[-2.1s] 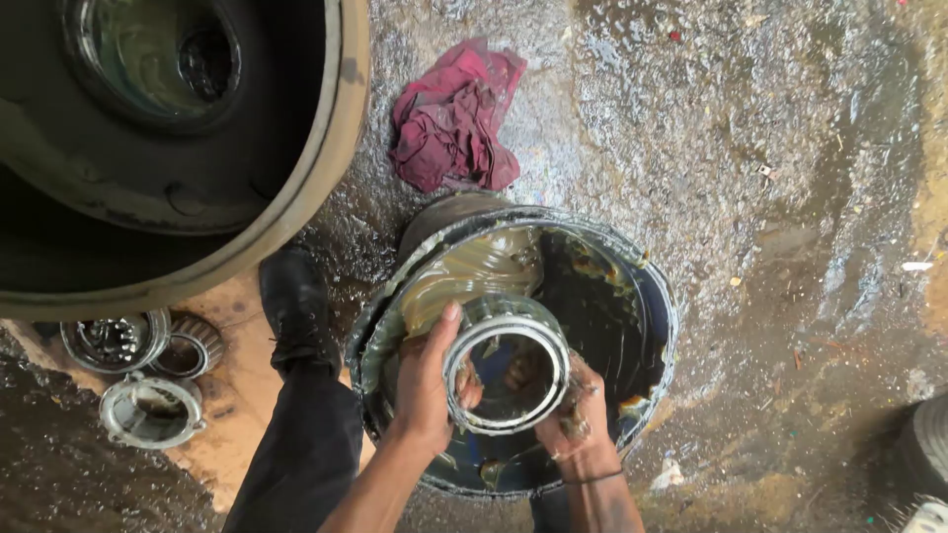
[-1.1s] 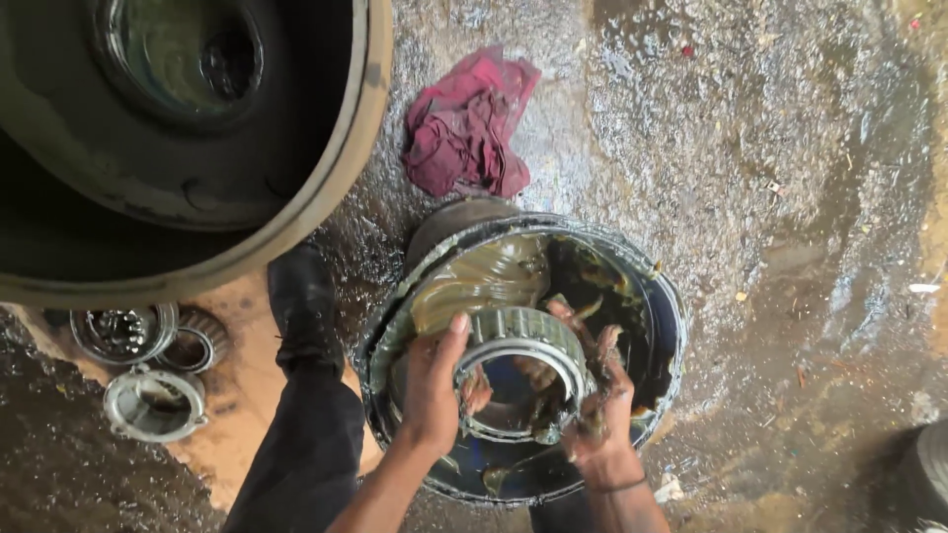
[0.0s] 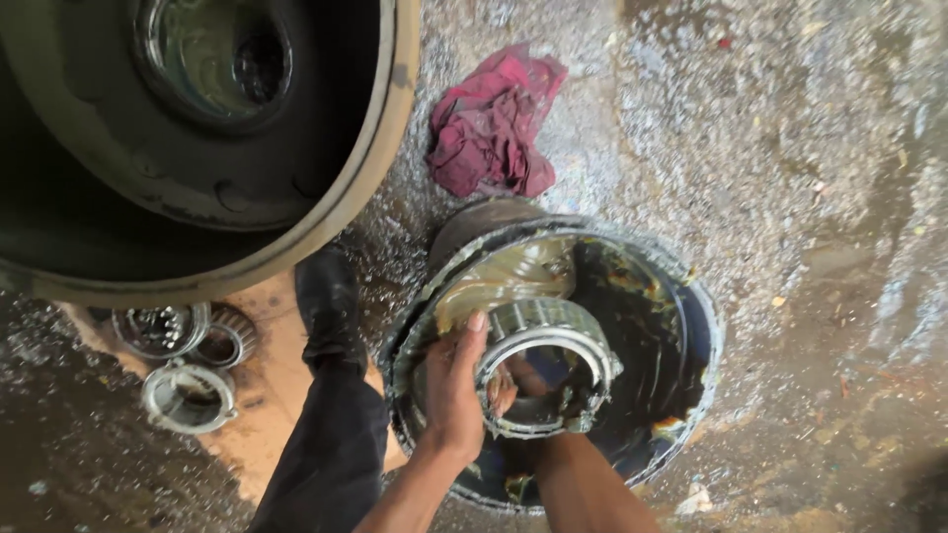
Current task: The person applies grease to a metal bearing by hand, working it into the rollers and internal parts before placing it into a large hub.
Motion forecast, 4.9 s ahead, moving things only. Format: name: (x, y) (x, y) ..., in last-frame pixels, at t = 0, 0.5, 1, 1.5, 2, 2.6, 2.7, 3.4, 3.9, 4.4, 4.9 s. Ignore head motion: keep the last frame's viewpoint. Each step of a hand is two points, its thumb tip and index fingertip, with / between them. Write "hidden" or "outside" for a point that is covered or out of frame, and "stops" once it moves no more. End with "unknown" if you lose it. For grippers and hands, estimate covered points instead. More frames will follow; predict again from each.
large tapered roller bearing: (544, 369) (538, 355) (546, 369) (553, 399) (554, 393) (547, 371) (545, 377) (542, 381) (530, 373) (529, 376) (555, 389)
left hand: (471, 319)/(499, 355) (466, 322)/(498, 338) (460, 339)/(504, 352) (522, 352)/(519, 392) (506, 331)/(519, 356) (480, 316)/(507, 351) (477, 322)/(506, 350) (470, 328)/(503, 346) (492, 331)/(513, 345) (505, 350)/(513, 379) (511, 363)/(529, 395)
right hand: (525, 340)/(513, 329) (638, 402)/(555, 385) (591, 384)/(567, 373) (613, 351)/(579, 361) (628, 370)/(581, 370) (613, 379)/(584, 364) (612, 369)/(583, 360) (647, 347)/(555, 354) (623, 360)/(634, 357) (541, 377)/(540, 339) (589, 379)/(587, 354)

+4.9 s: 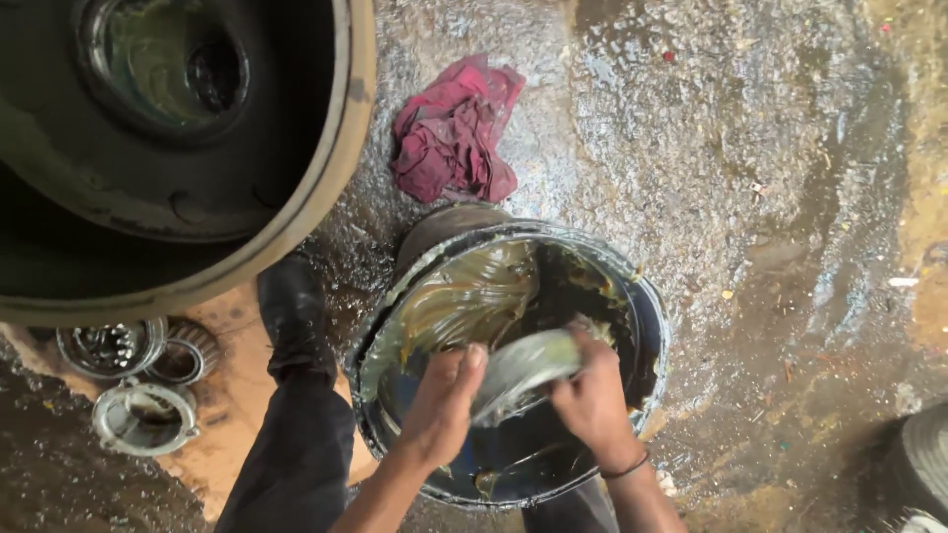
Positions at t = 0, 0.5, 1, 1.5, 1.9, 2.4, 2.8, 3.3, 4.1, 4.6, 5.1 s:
large tapered roller bearing: (521, 376) (500, 352) (493, 350) (485, 348) (481, 346) (478, 340) (481, 347) (473, 352) (457, 366) (343, 440) (147, 178)
left hand: (476, 350)/(496, 382) (430, 326)/(468, 338) (451, 323)/(483, 338) (446, 322)/(476, 340) (446, 320)/(478, 339) (443, 318)/(472, 338) (445, 324)/(471, 344) (439, 327)/(467, 346) (425, 348)/(445, 397) (273, 437)/(313, 426) (109, 388)/(146, 277)
right hand: (555, 365)/(553, 342) (514, 394)/(496, 389) (621, 351)/(605, 367) (674, 338)/(614, 395) (679, 366)/(573, 353) (784, 454)/(688, 403) (504, 423)/(521, 360) (528, 529)/(558, 422) (530, 483)/(557, 402) (482, 379)/(462, 326) (162, 365)/(232, 291)

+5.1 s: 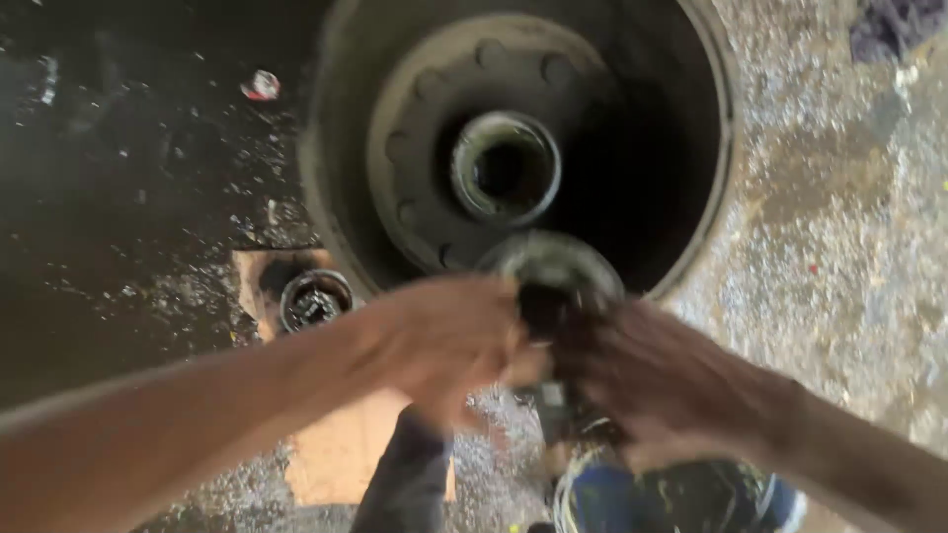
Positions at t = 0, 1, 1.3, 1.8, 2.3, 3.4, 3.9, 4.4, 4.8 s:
large tapered roller bearing: (551, 293) (519, 161) (510, 175) (525, 197) (544, 184) (531, 191) (527, 189) (538, 178) (542, 189)
small tapered roller bearing: (343, 333) (343, 333) (343, 333) (343, 333) (343, 333) (347, 344) (320, 379) (4, 485) (155, 387)
left hand: (478, 451)/(512, 362) (503, 249)/(503, 185) (497, 248)/(480, 201) (422, 367)/(412, 327) (330, 398)/(327, 402) (379, 347)/(361, 350) (348, 396)/(347, 390) (207, 484)/(204, 449) (195, 361)/(186, 362)
right hand: (538, 458)/(559, 397) (508, 229)/(523, 197) (511, 205)/(525, 162) (510, 219)/(534, 161) (527, 208)/(555, 145) (514, 228)/(543, 157) (509, 224)/(535, 152) (522, 204)/(541, 140) (522, 217)/(555, 154)

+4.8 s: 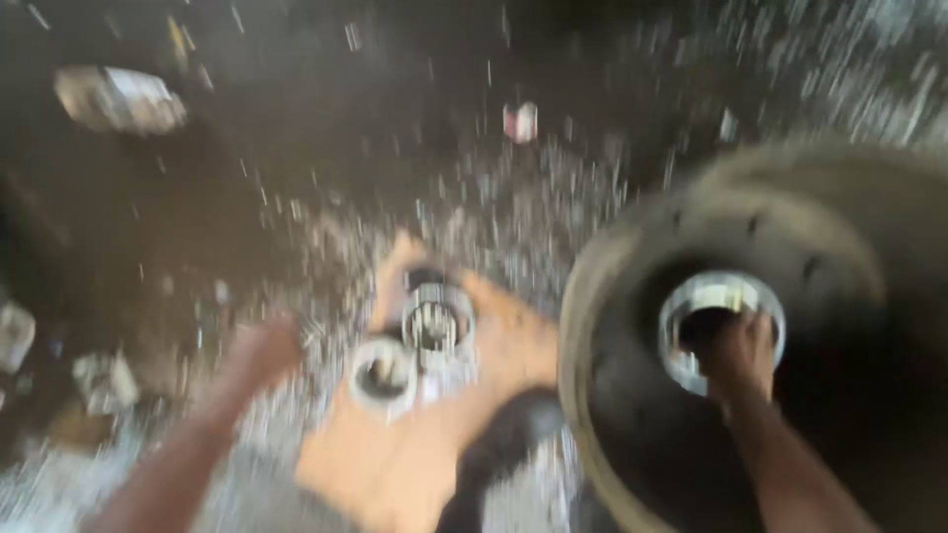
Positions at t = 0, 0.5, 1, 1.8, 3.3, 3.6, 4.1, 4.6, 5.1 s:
large tapered roller bearing: (720, 332) (707, 319) (702, 317) (731, 307) stops
small tapered roller bearing: (279, 349) (319, 353) (259, 341) outside outside outside outside outside outside
left hand: (305, 320)/(292, 313) (269, 364)/(263, 347) (321, 329)/(321, 323) outside outside outside outside outside outside
right hand: (682, 346)/(754, 307) (665, 335)/(733, 291) (669, 337)/(732, 289) outside outside outside/(561, 511) outside outside outside

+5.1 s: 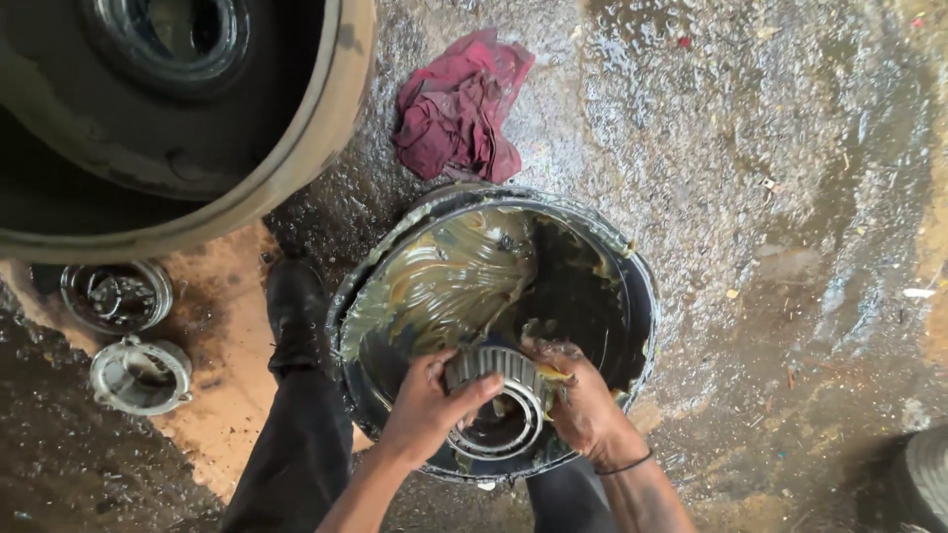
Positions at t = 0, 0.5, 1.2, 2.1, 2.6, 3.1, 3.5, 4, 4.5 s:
small tapered roller bearing: (493, 401) (488, 396) (483, 396) (471, 386) (462, 377) (464, 373) (459, 374) (478, 370) (480, 390)
left hand: (497, 387)/(493, 386) (508, 375)/(493, 364) (500, 383)/(489, 357) (475, 358)/(472, 346) (459, 350)/(459, 344) (445, 340)/(445, 335) (437, 336)/(440, 330) (443, 337)/(440, 329) (454, 332)/(464, 344)
right hand: (539, 344)/(519, 346) (533, 344)/(508, 349) (551, 322)/(489, 315) (558, 340)/(554, 323) (550, 331)/(540, 352) (517, 326)/(494, 340) (528, 316)/(493, 325) (525, 332)/(497, 338) (538, 348)/(507, 340)

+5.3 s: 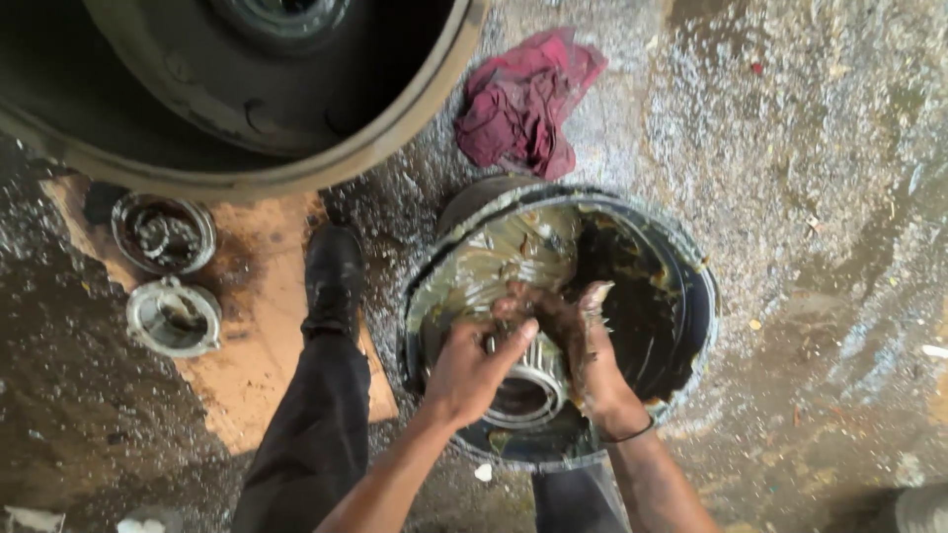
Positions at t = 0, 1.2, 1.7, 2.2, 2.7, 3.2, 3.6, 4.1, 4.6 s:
small tapered roller bearing: (520, 381) (516, 387) (517, 385) (512, 390) (520, 375) (539, 376) (497, 356) (522, 367) (541, 361)
left hand: (530, 331)/(520, 341) (509, 313)/(508, 329) (507, 330)/(506, 355) (511, 322)/(491, 319) (501, 322)/(497, 327) (500, 314)/(520, 311) (439, 297)/(470, 305) (454, 310)/(494, 342) (480, 316)/(471, 334)
right hand: (598, 293)/(513, 289) (569, 345)/(532, 347) (531, 323)/(509, 333) (547, 363)/(544, 338) (573, 258)/(516, 275) (495, 248)/(477, 252) (575, 289)/(530, 298) (619, 331)/(573, 350) (586, 339)/(556, 333)

